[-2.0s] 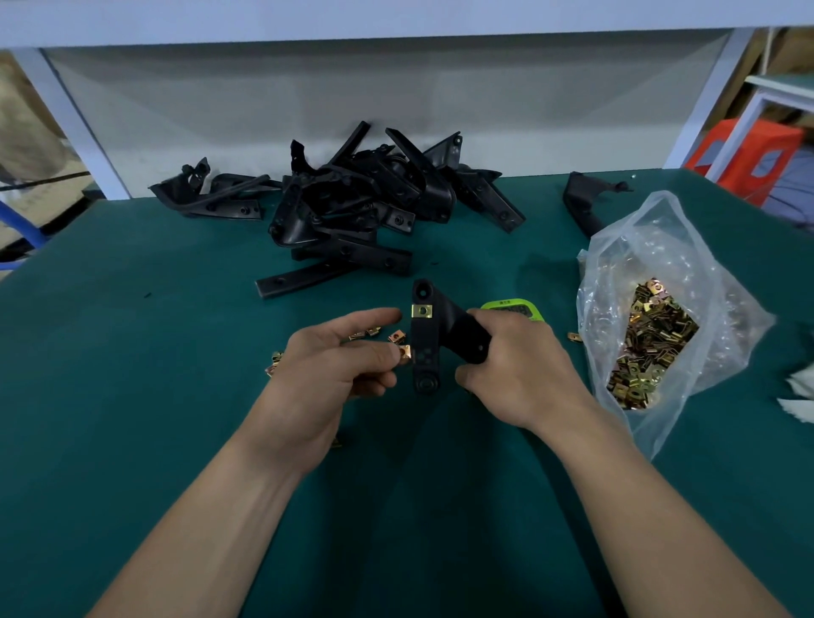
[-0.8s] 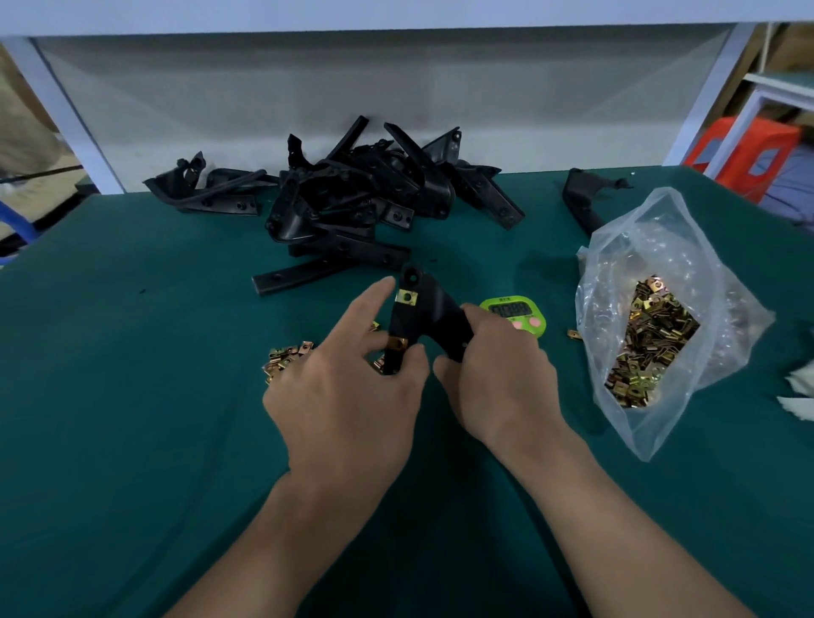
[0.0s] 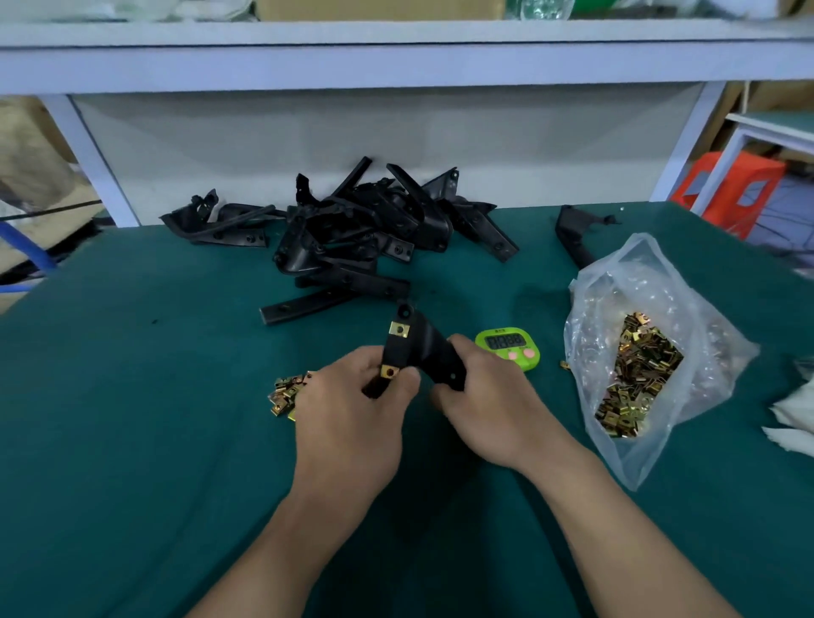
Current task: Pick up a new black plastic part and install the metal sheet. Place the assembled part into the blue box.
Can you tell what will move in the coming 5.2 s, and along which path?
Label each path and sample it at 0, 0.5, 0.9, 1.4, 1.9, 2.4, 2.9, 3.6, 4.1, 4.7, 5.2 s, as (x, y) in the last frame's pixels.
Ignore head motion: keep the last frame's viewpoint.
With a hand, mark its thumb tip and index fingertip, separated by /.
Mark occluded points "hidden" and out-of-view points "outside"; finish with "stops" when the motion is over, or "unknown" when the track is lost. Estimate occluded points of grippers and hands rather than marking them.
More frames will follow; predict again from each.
black plastic angled bracket: (427, 344) (470, 349) outside hidden hidden hidden hidden hidden hidden hidden hidden
black plastic angled bracket: (356, 278) (356, 278) (356, 278) (356, 278) (356, 278) (356, 278) (343, 271) (423, 273) (504, 239) (432, 315) (484, 319)
black plastic angled bracket: (314, 302) (314, 302) (314, 302) (314, 302) (314, 302) (314, 302) (314, 302) (431, 312) (283, 315) stops
small brass metal clip: (389, 372) (395, 326) outside hidden hidden hidden hidden hidden hidden hidden hidden
left hand: (409, 367)/(411, 364) (422, 319)/(427, 298) outside outside outside (400, 354)/(391, 328) (408, 363)/(407, 359) (414, 348)/(382, 315) (347, 323)/(350, 329) (392, 337)/(403, 361) (466, 423)/(471, 402)
right hand: (432, 384)/(442, 376) (479, 418)/(454, 376) outside outside outside (473, 318)/(455, 294) (368, 289)/(384, 263) (445, 328)/(441, 356) (493, 306)/(483, 303) (457, 363)/(490, 367) (488, 357)/(502, 354)

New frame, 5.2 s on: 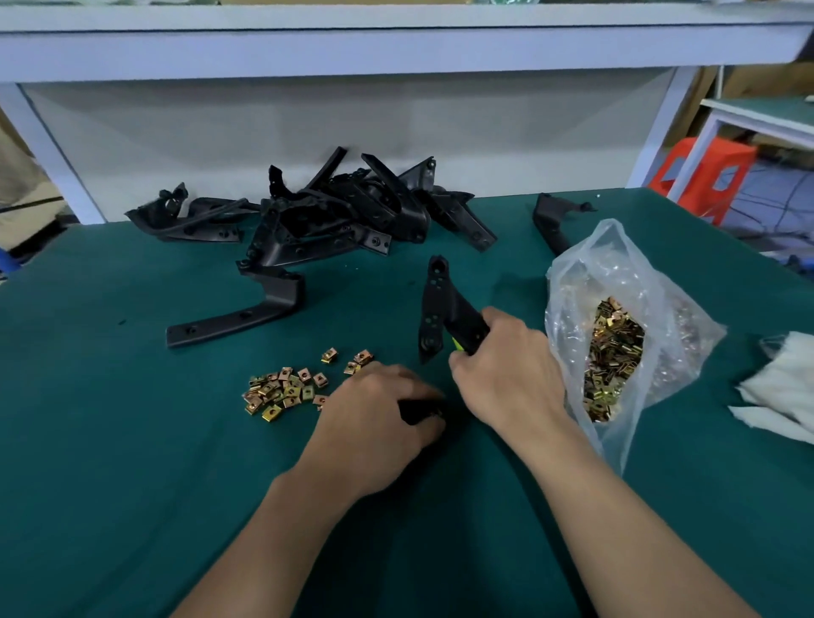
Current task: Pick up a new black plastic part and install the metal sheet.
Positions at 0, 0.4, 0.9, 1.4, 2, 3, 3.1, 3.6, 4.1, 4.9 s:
black plastic angled bracket: (458, 312) (454, 318) (437, 333) (428, 342) (419, 353) (424, 351) (423, 351) (423, 355) (424, 348) (406, 351)
small brass metal clip: hidden hidden hidden hidden (372, 347) (373, 350) (373, 352) (377, 354) (376, 347) (359, 358)
left hand: (443, 416)/(449, 395) (393, 355)/(406, 376) (367, 352)/(379, 330) (380, 352)/(381, 355) (373, 352)/(366, 320) (370, 358)/(359, 315) (371, 360)/(360, 316) (376, 357)/(372, 334) (391, 344)/(382, 362) (380, 346)/(374, 373)
right hand: (465, 350)/(478, 346) (461, 355)/(471, 348) (452, 366)/(464, 355) (447, 375)/(455, 360) (442, 381)/(444, 363) (450, 378)/(452, 363) (449, 376)/(448, 362) (457, 375)/(447, 356) (468, 369)/(457, 356) (432, 378)/(436, 359)

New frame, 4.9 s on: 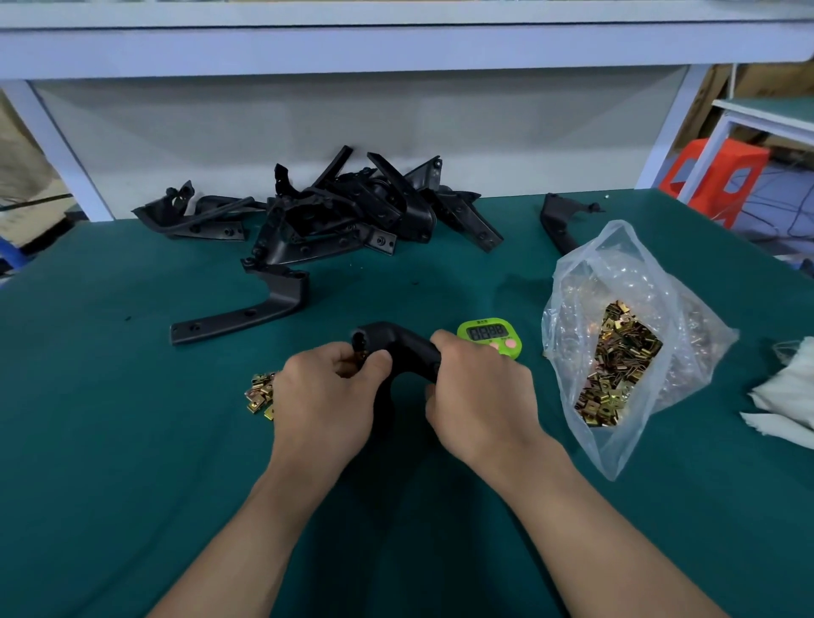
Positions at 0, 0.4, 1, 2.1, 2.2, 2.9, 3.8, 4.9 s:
black plastic angled bracket: (407, 350) (410, 347) (406, 347) (412, 363) (411, 372) (392, 424) stops
small brass metal clip: (360, 357) (375, 339) (373, 335) (377, 355) (377, 369) hidden hidden hidden
left hand: (381, 346)/(374, 373) (341, 388)/(342, 398) (364, 412)/(367, 404) (339, 380)/(353, 377) (340, 380)/(354, 376) (362, 379)/(373, 376) (365, 376)/(377, 368) (360, 393)/(378, 377)
right hand: (434, 379)/(438, 359) (429, 373)/(445, 366) (427, 378)/(444, 370) (432, 383)/(449, 370) (429, 385)/(449, 373) (373, 391)/(373, 376) (376, 377)/(373, 370) (381, 394)/(383, 388)

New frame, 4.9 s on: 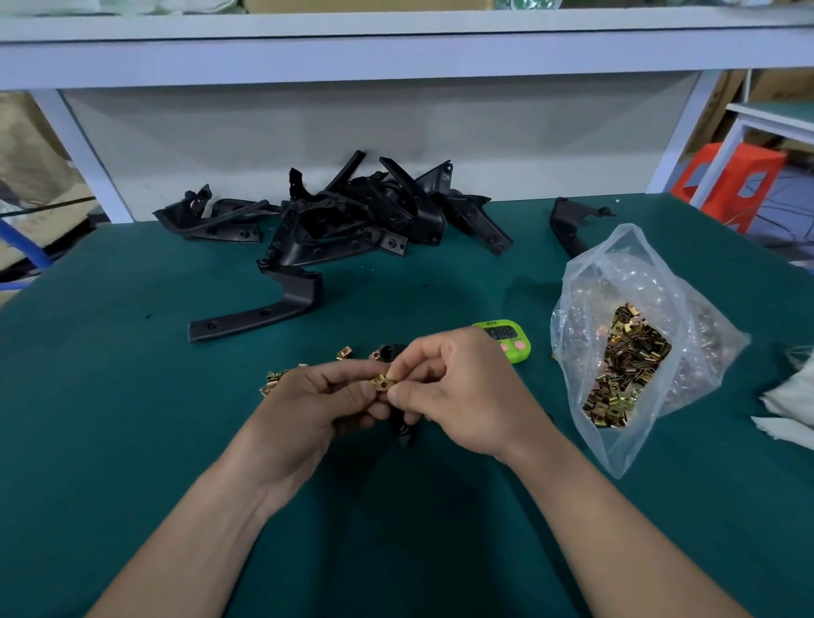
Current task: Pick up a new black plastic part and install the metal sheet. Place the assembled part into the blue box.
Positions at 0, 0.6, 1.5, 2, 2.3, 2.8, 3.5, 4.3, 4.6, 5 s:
black plastic angled bracket: (407, 420) (407, 420) (407, 420) (414, 365) (431, 347) (428, 355) (411, 364) (414, 356) (432, 357) outside
small brass metal clip: hidden hidden (390, 367) (386, 365) (401, 327) (397, 342) (380, 354) (380, 348) (385, 336) (761, 283)
small brass metal clip: (382, 381) (372, 370) (375, 358) (371, 370) (358, 362) (387, 386) (392, 398) (384, 390) (376, 377) (681, 321)
left hand: (372, 390)/(390, 375) (360, 376)/(373, 358) (356, 359)/(373, 361) (367, 372)/(374, 357) (348, 357)/(382, 368) (381, 374)/(386, 401) (385, 370)/(394, 406) (410, 388)/(395, 407) (389, 376)/(384, 408) (715, 351)/(707, 381)
right hand: (393, 392)/(395, 385) (391, 384)/(387, 384) (420, 359)/(416, 361) (444, 373)/(442, 362) (428, 370)/(434, 348) (427, 383)/(422, 347) (405, 386)/(409, 348) (419, 373)/(429, 354) (445, 408)/(435, 346) (730, 446)/(713, 382)

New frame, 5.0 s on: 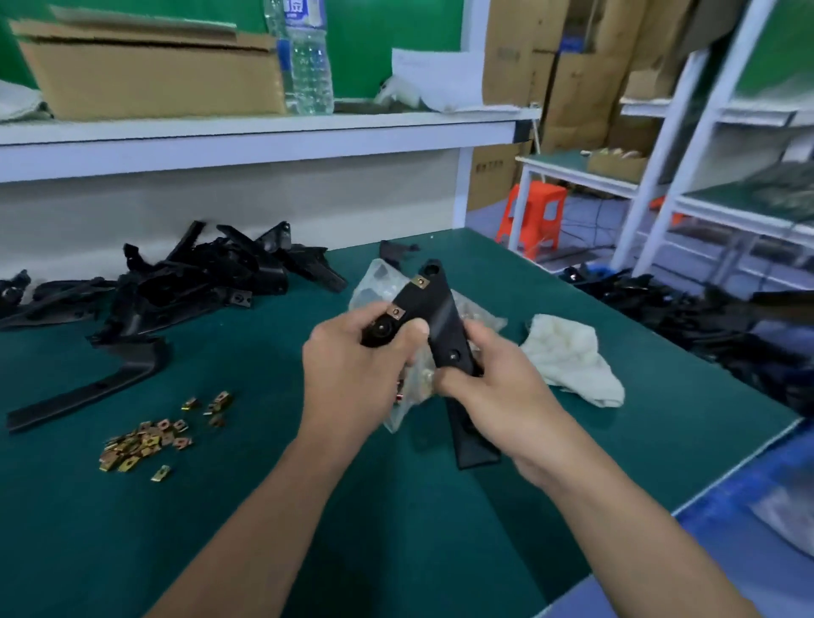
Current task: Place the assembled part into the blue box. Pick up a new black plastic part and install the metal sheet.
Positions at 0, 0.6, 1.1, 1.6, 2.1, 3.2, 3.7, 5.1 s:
black plastic angled bracket: (445, 331) (746, 332) hidden hidden hidden hidden hidden hidden
black plastic angled bracket: (261, 262) (261, 262) (261, 262) (261, 262) (261, 262) (274, 292) (270, 404) (268, 389)
left hand: (414, 325)/(413, 343) (725, 334)/(719, 340) (658, 352)/(668, 363) (549, 312)/(573, 312) (238, 366)/(241, 354) (234, 384)/(235, 378) (212, 398)/(221, 391) (216, 410)/(222, 381)
right hand: (438, 380)/(423, 344) (733, 348)/(748, 347) (655, 330)/(660, 351) (541, 326)/(546, 329) (274, 336)/(273, 306) (271, 321)/(261, 309) (286, 385)/(255, 381) (283, 415)/(288, 391)

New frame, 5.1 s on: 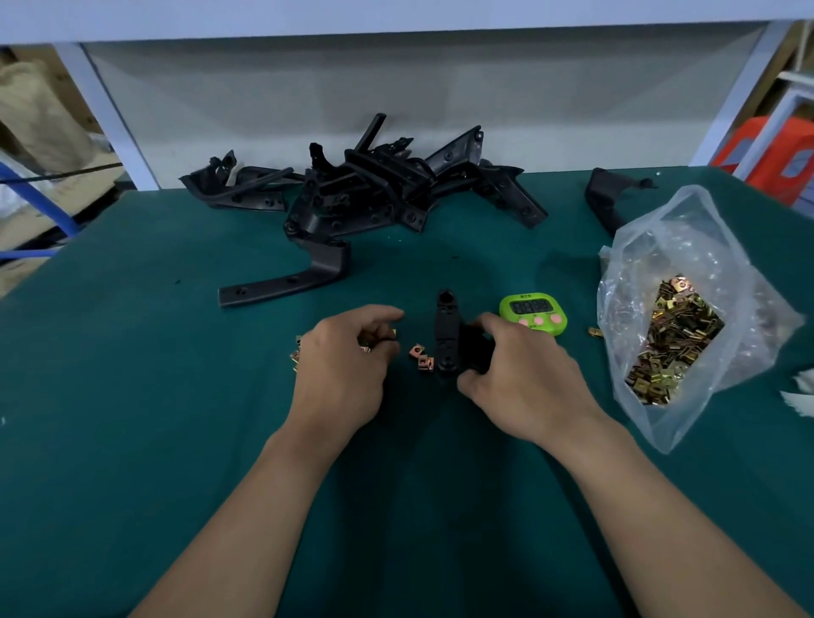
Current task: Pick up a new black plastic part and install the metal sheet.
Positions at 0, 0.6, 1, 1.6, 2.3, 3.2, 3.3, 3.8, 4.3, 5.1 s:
black plastic angled bracket: (466, 342) (447, 376) (461, 386) (461, 386) (461, 386) (461, 386) (461, 386) (454, 369) (465, 327) (468, 340)
small brass metal clip: (392, 333) (391, 332) (421, 326) (439, 333) (436, 338) (400, 321) (396, 321) (401, 318) (409, 331) (417, 337)
left hand: (391, 344)/(404, 314) (390, 334)/(397, 314) (414, 338)/(420, 315) (434, 341)/(444, 326) (425, 343)/(432, 342) (399, 329)/(395, 304) (396, 328)/(399, 302) (391, 312)/(405, 323) (400, 333)/(410, 318) (410, 339)/(411, 330)
right hand: (463, 372)/(471, 343) (446, 395)/(449, 361) (441, 336)/(429, 334) (443, 335)/(449, 355) (430, 354)/(433, 343) (472, 328)/(457, 325) (471, 332)/(459, 323) (450, 384)/(436, 356) (459, 351)/(461, 302) (456, 367)/(462, 324)

